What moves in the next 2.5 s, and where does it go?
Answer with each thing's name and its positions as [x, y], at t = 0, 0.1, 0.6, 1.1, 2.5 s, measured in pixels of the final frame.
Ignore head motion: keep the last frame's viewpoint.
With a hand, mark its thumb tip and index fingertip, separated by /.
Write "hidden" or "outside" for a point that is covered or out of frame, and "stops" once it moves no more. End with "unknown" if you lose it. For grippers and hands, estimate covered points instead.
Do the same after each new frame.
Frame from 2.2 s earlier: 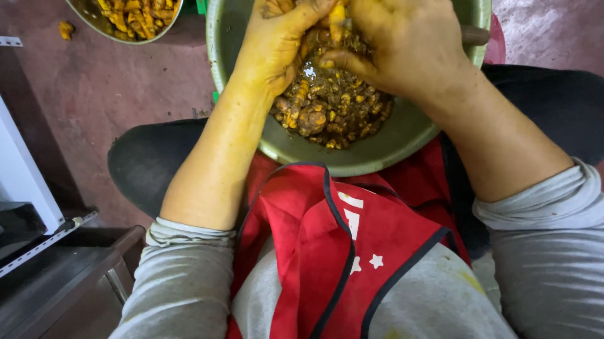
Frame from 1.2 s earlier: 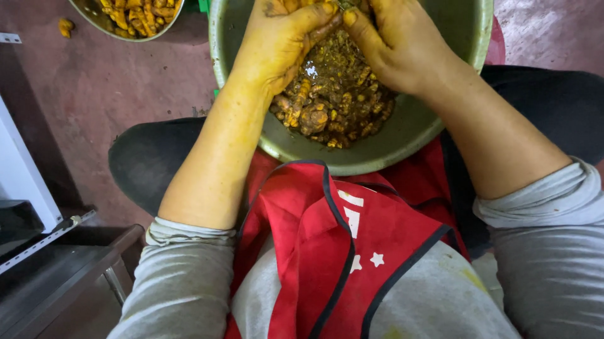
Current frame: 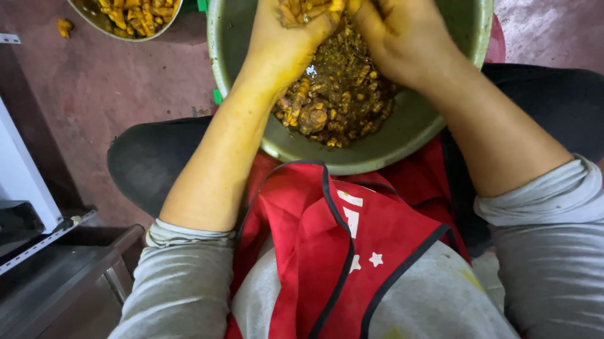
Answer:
left hand: [342, 18]/[334, 2] [342, 14]/[334, 4] [337, 19]/[329, 6] [340, 21]/[335, 2] [337, 2]/[324, 15]
right hand: outside/[378, 23] [351, 9]/[358, 17] [353, 2]/[363, 20] outside/[380, 18] unknown

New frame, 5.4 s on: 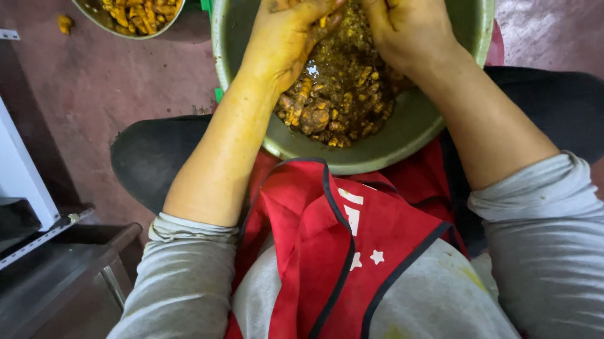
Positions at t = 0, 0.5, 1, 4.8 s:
slender peeled turmeric root: [324, 19] [336, 7] [339, 8] [344, 23]
left hand: [333, 2]/outside [345, 9]/[331, 6] [347, 12]/[340, 3] [339, 5]/outside
right hand: outside/[384, 18] [352, 7]/[360, 8] outside/[373, 16] unknown

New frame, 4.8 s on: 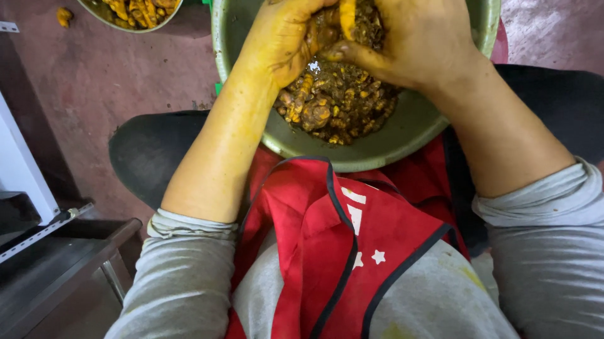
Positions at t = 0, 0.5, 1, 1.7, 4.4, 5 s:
small knife with brown handle: hidden [369, 18] hidden hidden [391, 162] [391, 162]
left hand: outside [342, 2]/[343, 1] [339, 0]/outside outside/[322, 7] [354, 113]/[365, 89] [366, 67]/[363, 35]

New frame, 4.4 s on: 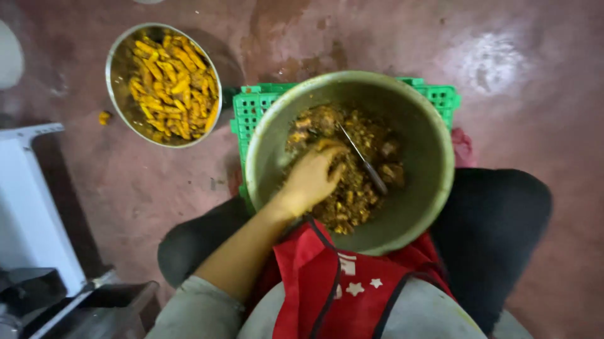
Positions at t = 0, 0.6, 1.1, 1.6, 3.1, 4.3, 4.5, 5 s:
small knife with brown handle: [363, 160] [363, 160] [372, 163] [370, 140] hidden [362, 94] [367, 76] [357, 57]
left hand: [344, 165]/[351, 149] [351, 133]/[347, 114] [340, 176]/[326, 146] [332, 134]/[322, 108] [378, 101]/[376, 90] [327, 152]/[328, 155] [323, 138]/[324, 137] [339, 74]/[340, 67]

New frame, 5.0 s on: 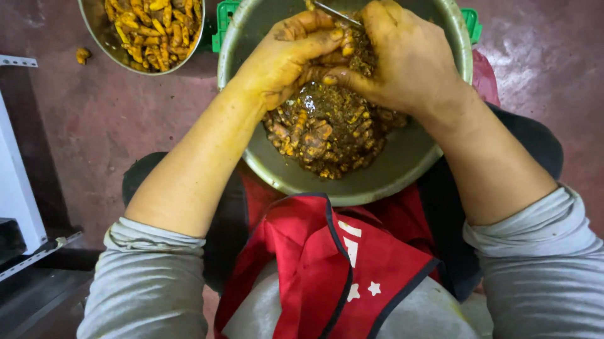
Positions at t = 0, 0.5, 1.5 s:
small knife with brown handle: [353, 21] [352, 42] hidden
short turmeric root piece: [346, 40] [338, 29] [335, 28]
left hand: [341, 40]/[343, 28] [335, 32]/[349, 15] [331, 22]/[337, 9]
right hand: [327, 77]/[364, 28] [336, 60]/[368, 48] [369, 21]/outside

